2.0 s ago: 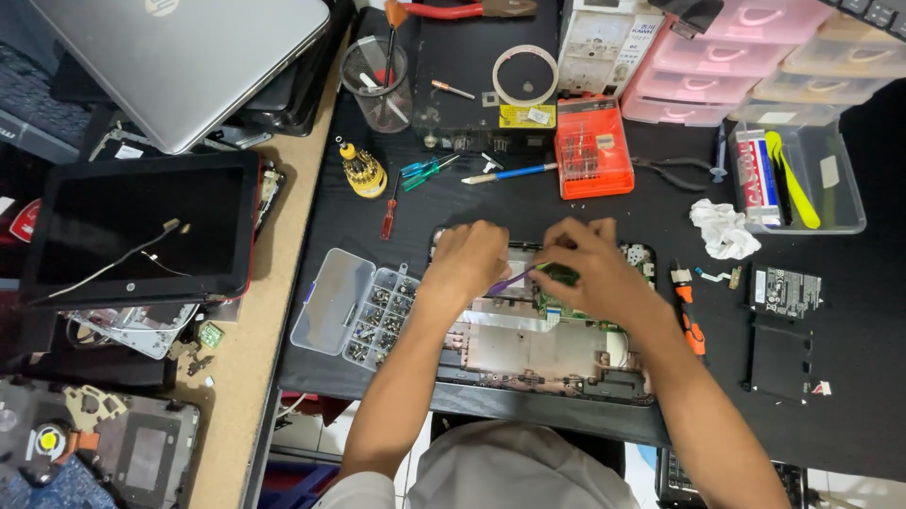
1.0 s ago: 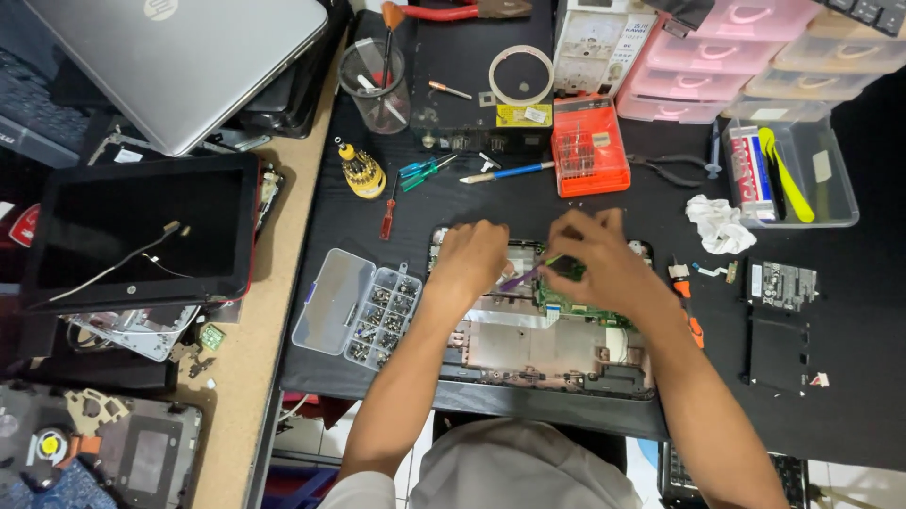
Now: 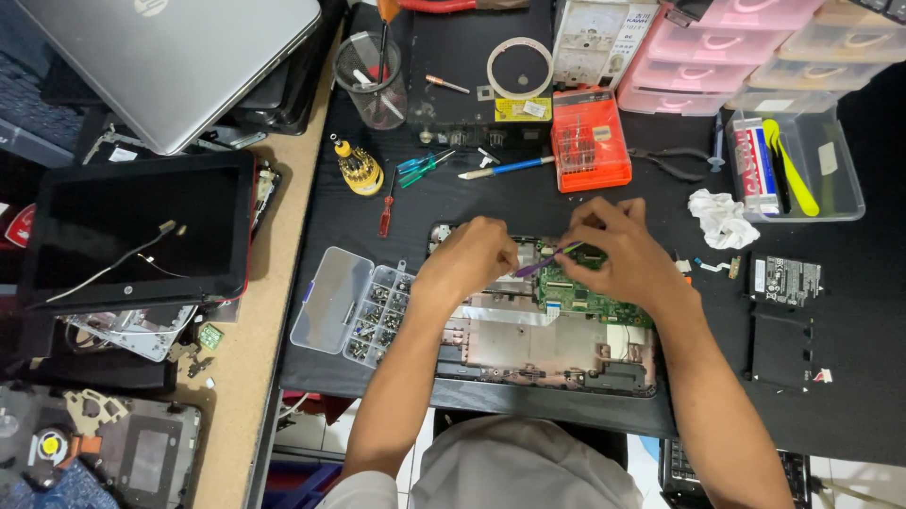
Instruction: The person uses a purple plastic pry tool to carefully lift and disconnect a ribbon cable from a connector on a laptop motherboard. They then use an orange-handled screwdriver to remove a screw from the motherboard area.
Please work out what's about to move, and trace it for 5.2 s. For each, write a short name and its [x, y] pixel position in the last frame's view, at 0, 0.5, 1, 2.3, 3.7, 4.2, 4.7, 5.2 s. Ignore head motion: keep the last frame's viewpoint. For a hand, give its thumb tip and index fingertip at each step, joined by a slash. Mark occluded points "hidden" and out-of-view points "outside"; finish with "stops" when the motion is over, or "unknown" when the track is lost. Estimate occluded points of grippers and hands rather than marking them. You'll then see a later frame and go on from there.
purple pry tool: [546, 262] [535, 270] [536, 261] [536, 262] [527, 273] [541, 259] [534, 266] [544, 254]
right hand: [561, 257]/[564, 249] [544, 266]/[559, 262] [531, 266]/[560, 252] [533, 266]/[562, 251] [524, 274]/[552, 259] [537, 263]/[566, 247] [530, 270]/[558, 255] [542, 255]/[569, 244]

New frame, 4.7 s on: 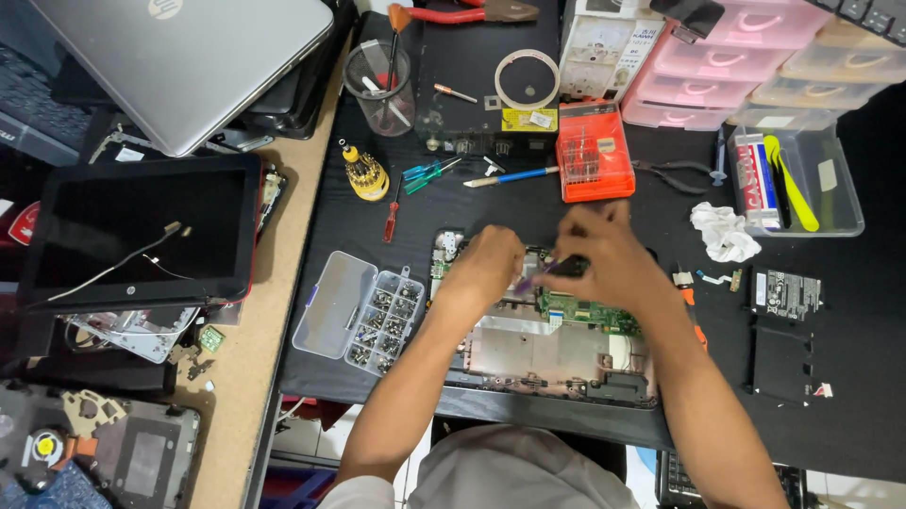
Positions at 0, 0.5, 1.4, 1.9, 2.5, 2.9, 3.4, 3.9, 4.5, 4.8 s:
purple pry tool: [539, 276] [549, 264] [541, 279] [551, 266] [553, 261] [548, 265] [541, 270] [539, 279] [551, 264] [549, 269]
right hand: [535, 280]/[563, 265] [547, 265]/[575, 254] [542, 282]/[567, 269] [549, 269]/[575, 259] [553, 262]/[581, 255] [546, 272]/[570, 261] [542, 274]/[564, 262] [538, 283]/[562, 269] [547, 273]/[571, 259] [549, 273]/[571, 259]

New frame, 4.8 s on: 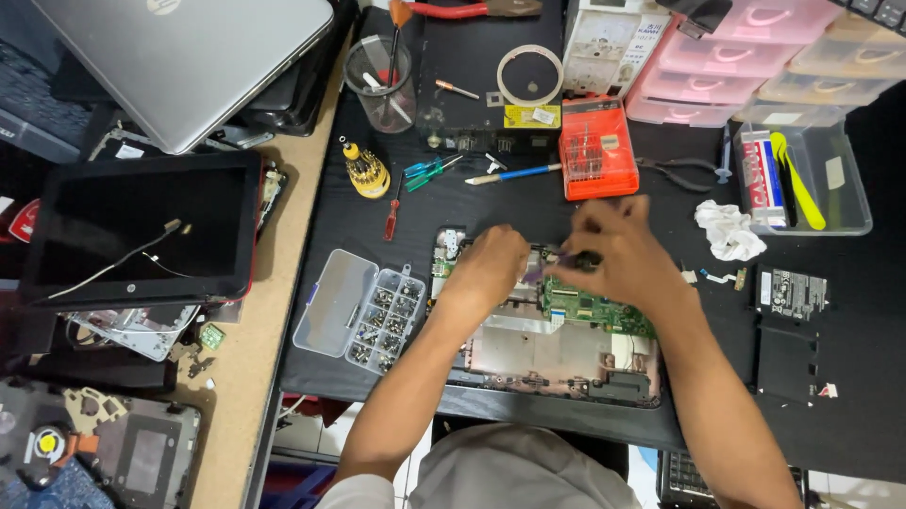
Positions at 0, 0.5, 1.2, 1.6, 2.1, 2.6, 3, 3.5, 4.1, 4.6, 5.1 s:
purple pry tool: [551, 267] [555, 259] [567, 256] [557, 264] [540, 274] [554, 288] [582, 283] [565, 255] [546, 264] [530, 273] [556, 257]
right hand: [551, 271]/[573, 257] [555, 262]/[579, 250] [566, 258]/[593, 248] [552, 273]/[580, 259] [539, 282]/[564, 265] [532, 272]/[581, 262] [575, 272]/[592, 259] [582, 254]/[597, 259] [571, 251]/[563, 255] [550, 262]/[544, 265] [578, 242]/[576, 245]

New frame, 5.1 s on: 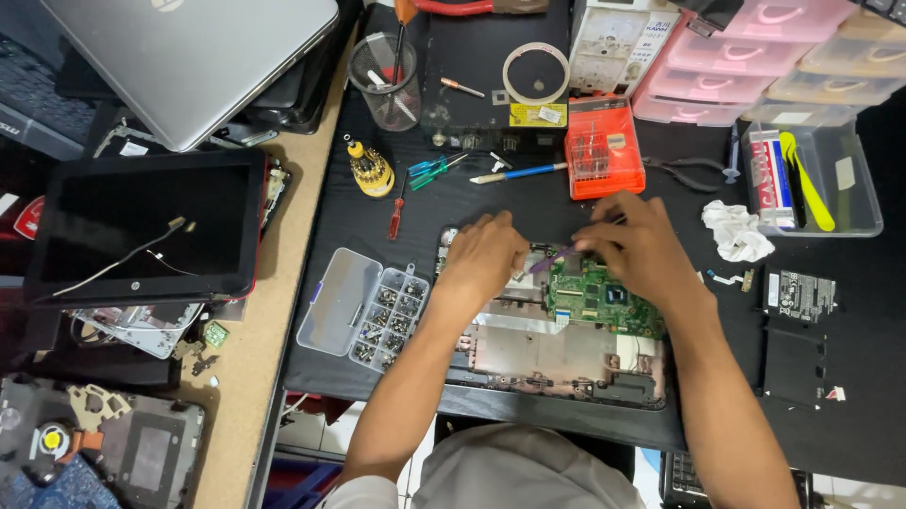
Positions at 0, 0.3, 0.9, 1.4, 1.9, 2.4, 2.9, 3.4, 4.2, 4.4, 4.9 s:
purple pry tool: [561, 256] [557, 255] [542, 266] [541, 265] [561, 253] [535, 271] [574, 236] [558, 259] [542, 270] [557, 267] [550, 273]
left hand: [502, 267]/[510, 278] [501, 266]/[507, 279] [501, 265]/[509, 280] [504, 264]/[510, 278] [504, 265]/[511, 277] [503, 265]/[510, 279] [507, 272]/[509, 278] [506, 265]/[504, 264] [507, 269]/[504, 257] stops
right hand: [583, 241]/[581, 244] [575, 245]/[572, 247] [565, 252]/[561, 256] [566, 254]/[561, 258] [585, 240]/[585, 245] [558, 258]/[559, 261] [593, 230]/[595, 229] [576, 251]/[581, 249] [559, 265]/[565, 264] [576, 260]/[581, 259] [567, 264]/[573, 262]

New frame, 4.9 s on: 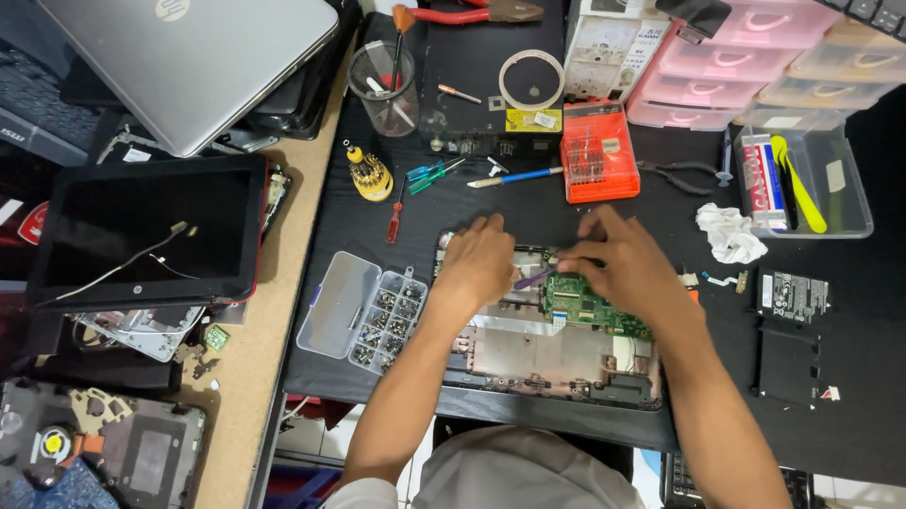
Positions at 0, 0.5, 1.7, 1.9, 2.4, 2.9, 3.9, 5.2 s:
purple pry tool: [546, 274] [539, 272] [588, 225] [586, 228] [579, 241] [535, 275] [563, 264] [559, 269]
left hand: [509, 270]/[503, 257] [509, 272]/[502, 256] [511, 281]/[510, 273] [511, 276]/[515, 279] [506, 274]/[507, 265] [508, 270]/[513, 274] stops
right hand: [563, 266]/[569, 264] [554, 268]/[561, 267] [612, 219]/[613, 216] [607, 222]/[609, 218] [595, 235]/[600, 232] [553, 266]/[553, 268] [580, 254]/[587, 257] [573, 260]/[574, 258]

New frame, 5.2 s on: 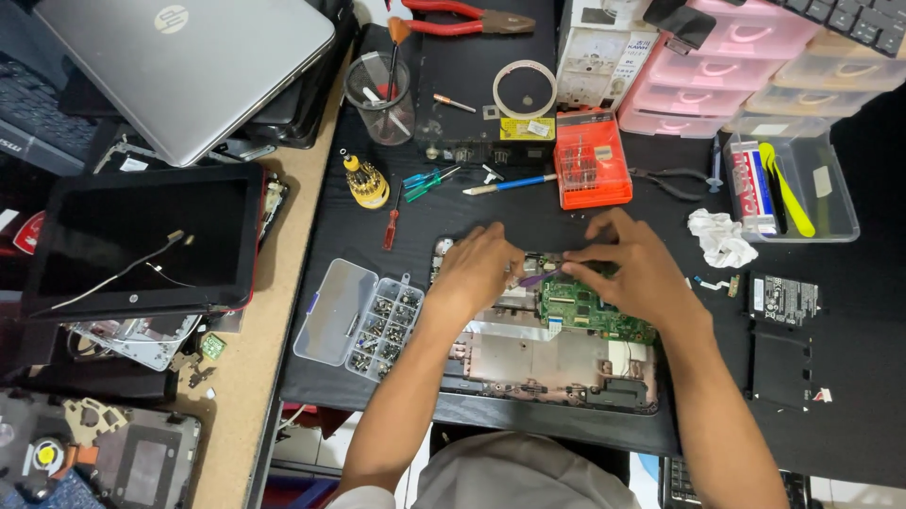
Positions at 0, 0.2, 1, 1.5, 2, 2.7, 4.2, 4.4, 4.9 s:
purple pry tool: [553, 274] [539, 279] [561, 271] [560, 275] [557, 274] [556, 276] [570, 255] [574, 252] [592, 242]
small silver component: hidden hidden [506, 270] [506, 270] [506, 270] [506, 269] [521, 260] [534, 247] [541, 243]
left hand: [506, 276]/[510, 286] [505, 275]/[509, 285] [505, 276]/[510, 283] [505, 277]/[511, 283] [504, 277]/[509, 284] [503, 277]/[509, 283] [510, 265]/[524, 256] [529, 255]/[541, 242] [539, 256]/[556, 230]
right hand: [568, 265]/[568, 264] [553, 276]/[557, 272] [575, 262]/[587, 261] [573, 272]/[584, 269] [568, 271]/[582, 268] [566, 269]/[578, 270] [581, 248]/[586, 244] [586, 244]/[591, 241] [602, 235]/[609, 229]

